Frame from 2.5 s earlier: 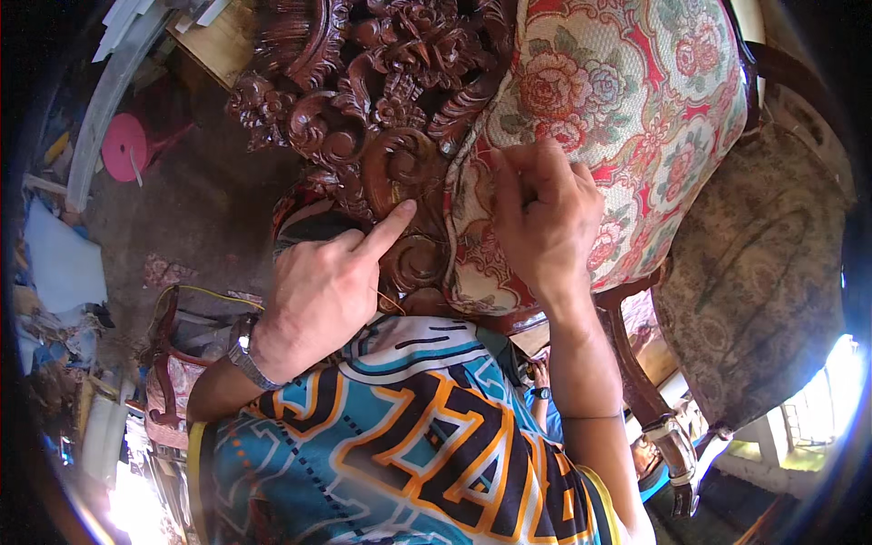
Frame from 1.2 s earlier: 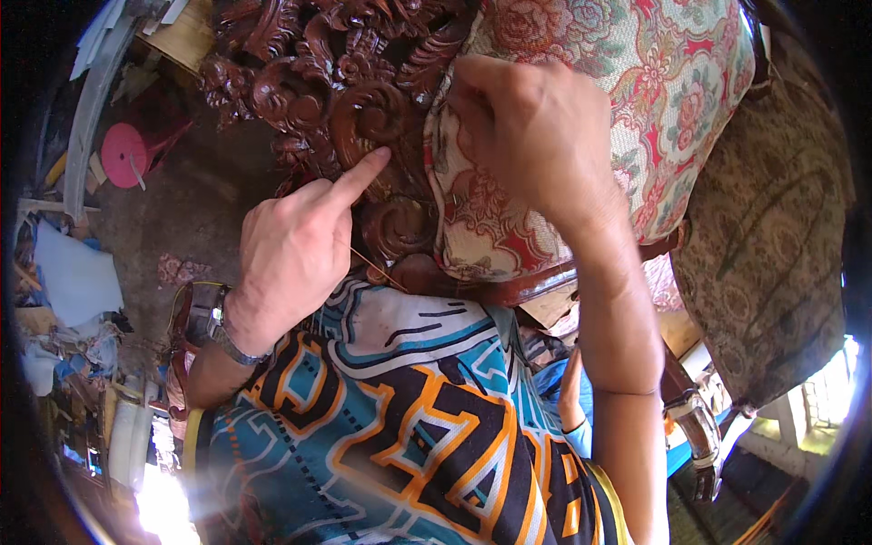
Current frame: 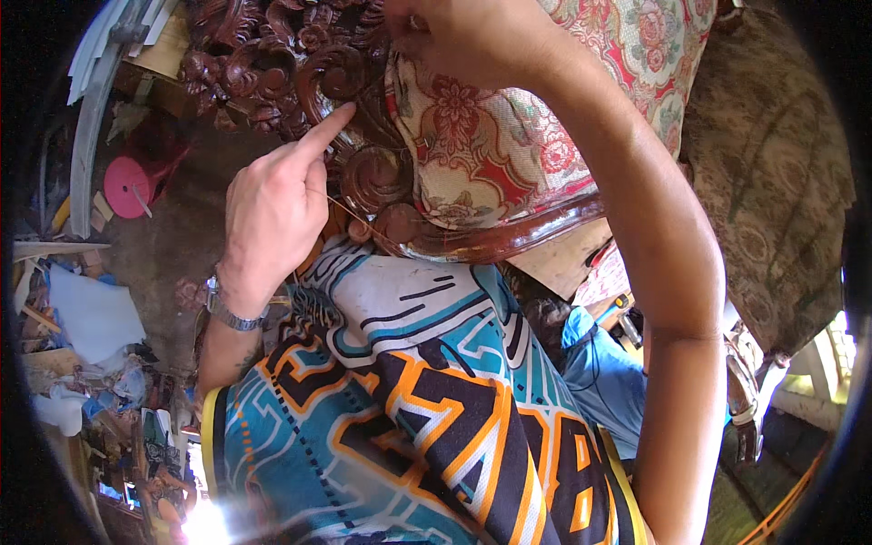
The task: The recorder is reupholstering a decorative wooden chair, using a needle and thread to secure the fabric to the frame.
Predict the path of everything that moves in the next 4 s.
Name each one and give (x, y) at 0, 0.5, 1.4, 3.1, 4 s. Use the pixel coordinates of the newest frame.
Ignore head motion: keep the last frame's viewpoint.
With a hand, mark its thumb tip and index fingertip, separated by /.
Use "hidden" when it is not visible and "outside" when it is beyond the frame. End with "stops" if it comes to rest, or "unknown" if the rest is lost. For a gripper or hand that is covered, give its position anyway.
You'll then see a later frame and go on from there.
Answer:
long tan thread: (352, 214) (366, 202) (359, 208) hidden hidden
left hand: (315, 153)/(346, 109) (337, 143)/(378, 99) (336, 139)/(378, 93) unknown
right hand: (417, 30)/(419, 31) (429, 39)/(440, 44) (401, 45)/(409, 44) (429, 54)/(422, 35) (448, 119)/(442, 92)

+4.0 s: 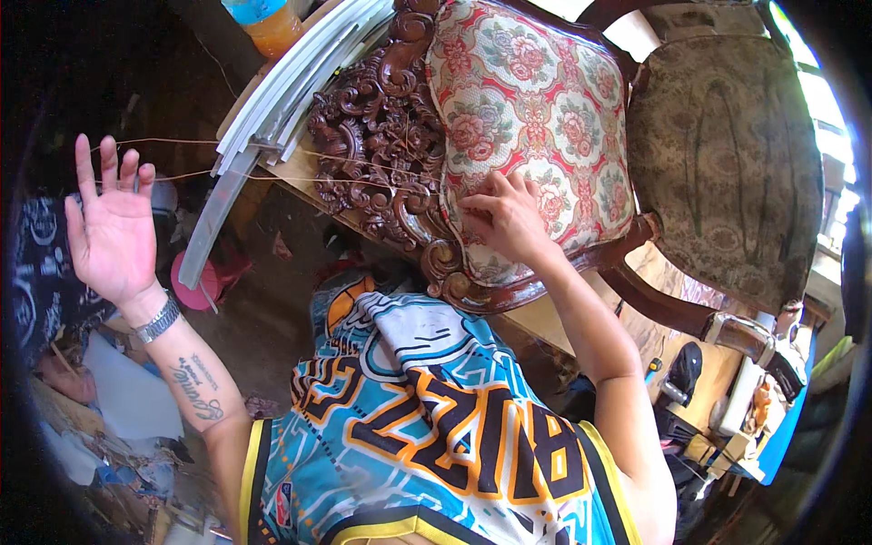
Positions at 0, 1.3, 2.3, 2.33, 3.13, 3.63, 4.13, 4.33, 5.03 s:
red-handled cutting pliers: (614, 320) (614, 320) (614, 320) (614, 320) (614, 320) (614, 320) (610, 291) (600, 297) (506, 315)
long tan thread: (218, 157) (271, 201) hidden hidden hidden hidden hidden (453, 236) (480, 268)
left hand: (69, 212)/(96, 136) (144, 186)/(172, 139) (493, 203)/(468, 132) (521, 206)/(499, 135) (414, 52)/(400, 21) (365, 97)/(348, 65) (359, 157)/(337, 126) (425, 195)/(429, 160) (450, 242)/(461, 247)
right hand: (471, 221)/(465, 205) (440, 207)/(442, 189) (691, 14)/(708, 11) outside (571, 114)/(604, 109) (523, 286)/(524, 281) (601, 287)/(609, 289) (595, 293)/(596, 298) (490, 318)/(483, 322)

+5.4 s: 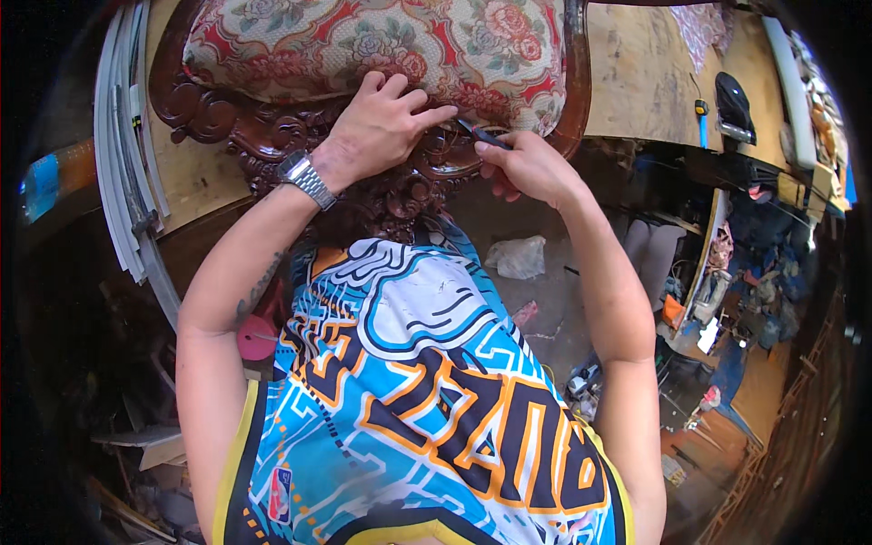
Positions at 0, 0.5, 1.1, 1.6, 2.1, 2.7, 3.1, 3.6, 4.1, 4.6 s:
red-handled cutting pliers: (484, 136) (490, 134) (498, 161) (493, 159) (478, 158) (487, 156) (516, 200) (661, 155) (619, 86) (619, 86)
long tan thread: (447, 136) (451, 156) hidden hidden hidden hidden hidden hidden hidden hidden
left hand: (419, 127)/(455, 108) (420, 136)/(458, 121) (423, 133)/(462, 118) (430, 139)/(457, 128) (423, 143)/(460, 128) (423, 141)/(457, 125) (423, 138)/(452, 125) (425, 132)/(429, 123) (354, 295)/(338, 290) (484, 261)/(459, 259)
right hand: (476, 146)/(488, 171) (489, 134)/(501, 164) (498, 144)/(488, 172) (489, 159)/(486, 183) (493, 157)/(488, 191) (492, 145)/(475, 171) (505, 207)/(491, 219) (647, 155)/(636, 162) (614, 33)/(613, 30) outside

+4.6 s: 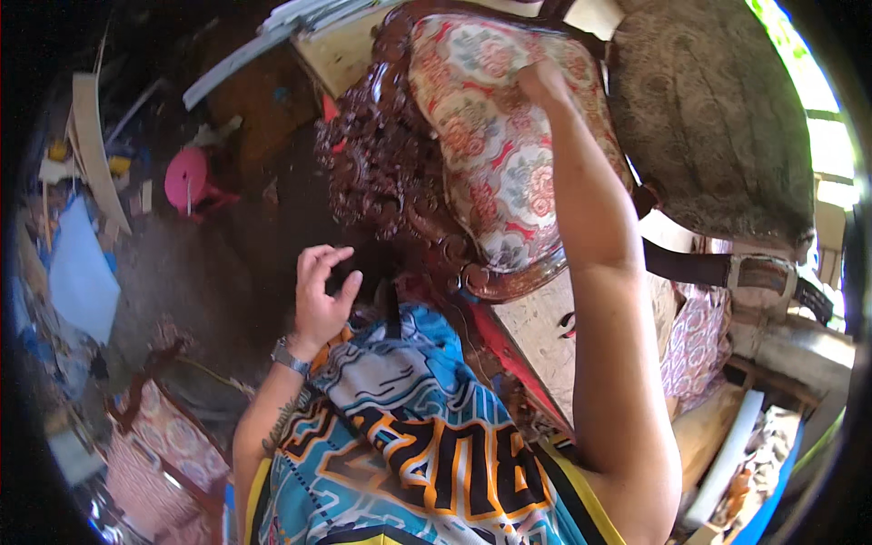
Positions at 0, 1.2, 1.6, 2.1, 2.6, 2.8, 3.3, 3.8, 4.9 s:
curved upholstery needle: hidden hidden hidden hidden (516, 139) (477, 158) (468, 205) hidden (458, 181)
left hand: (358, 275)/(349, 252) (446, 236)/(438, 241) (451, 241)/(448, 230) (455, 228)/(451, 221) (468, 223)/(461, 226) (464, 223)/(457, 239) (473, 259)/(462, 278) (482, 256)/(466, 275) (510, 269)/(497, 250)
right hand: (513, 73)/(522, 76) (714, 357)/(718, 353) (517, 161)/(514, 164) (474, 189)/(483, 170) (506, 144)/(506, 158) (474, 168)/(475, 161) (482, 207)/(464, 198) (487, 220)/(477, 213) (461, 180)/(468, 177)

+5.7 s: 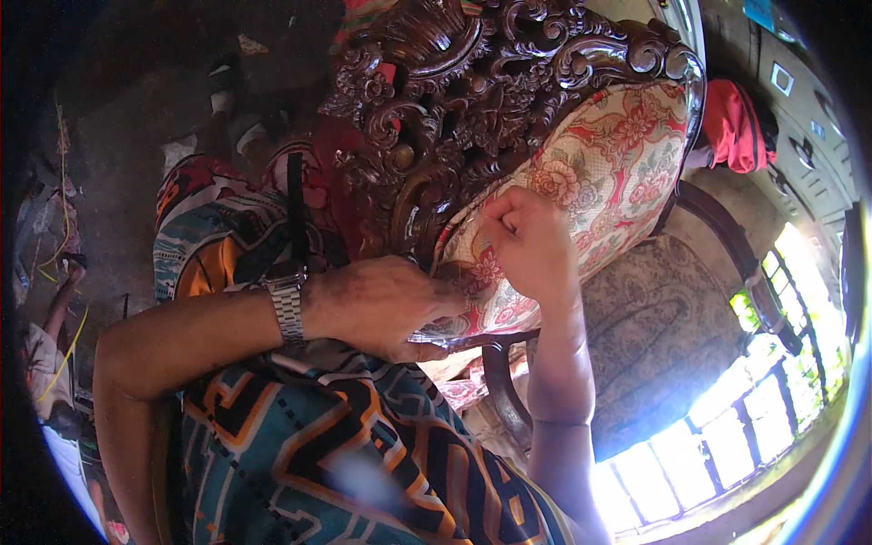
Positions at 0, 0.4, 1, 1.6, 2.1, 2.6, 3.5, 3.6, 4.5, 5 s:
long tan thread: hidden hidden (408, 333) (387, 293) hidden hidden (364, 282) (359, 290) (254, 319) (318, 299)
left hand: (439, 359)/(445, 316) (435, 357)/(447, 317) (424, 351)/(416, 308) (355, 418)/(333, 414) unknown
right hand: (486, 214)/(495, 216) (487, 212)/(496, 213) (479, 219)/(482, 207) (463, 182)/(481, 177) (474, 248)/(484, 235) (459, 261)/(468, 245) (423, 335)/(427, 337) (425, 334)/(429, 334) (482, 338)/(467, 332) (540, 341)/(520, 337)

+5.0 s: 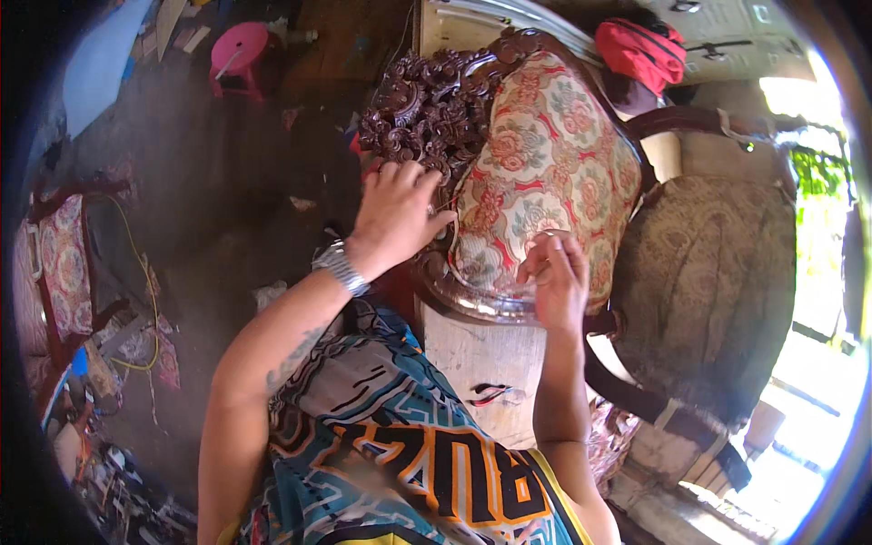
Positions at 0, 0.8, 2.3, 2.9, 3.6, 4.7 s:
curved upholstery needle: hidden (477, 189) (462, 193) (460, 196) (460, 197) (450, 201)
long tan thread: (379, 256) (445, 227) (432, 222) stops
left hand: (435, 208)/(428, 191) (466, 262)/(453, 262) (448, 264)/(449, 253) (448, 260)/(446, 252) (447, 265)/(446, 255) (442, 265)/(441, 257)
right hand: (553, 238)/(536, 242) (483, 195)/(488, 191) (476, 199)/(477, 193) (473, 195)/(478, 192) (472, 196)/(475, 193) (459, 193)/(464, 190)

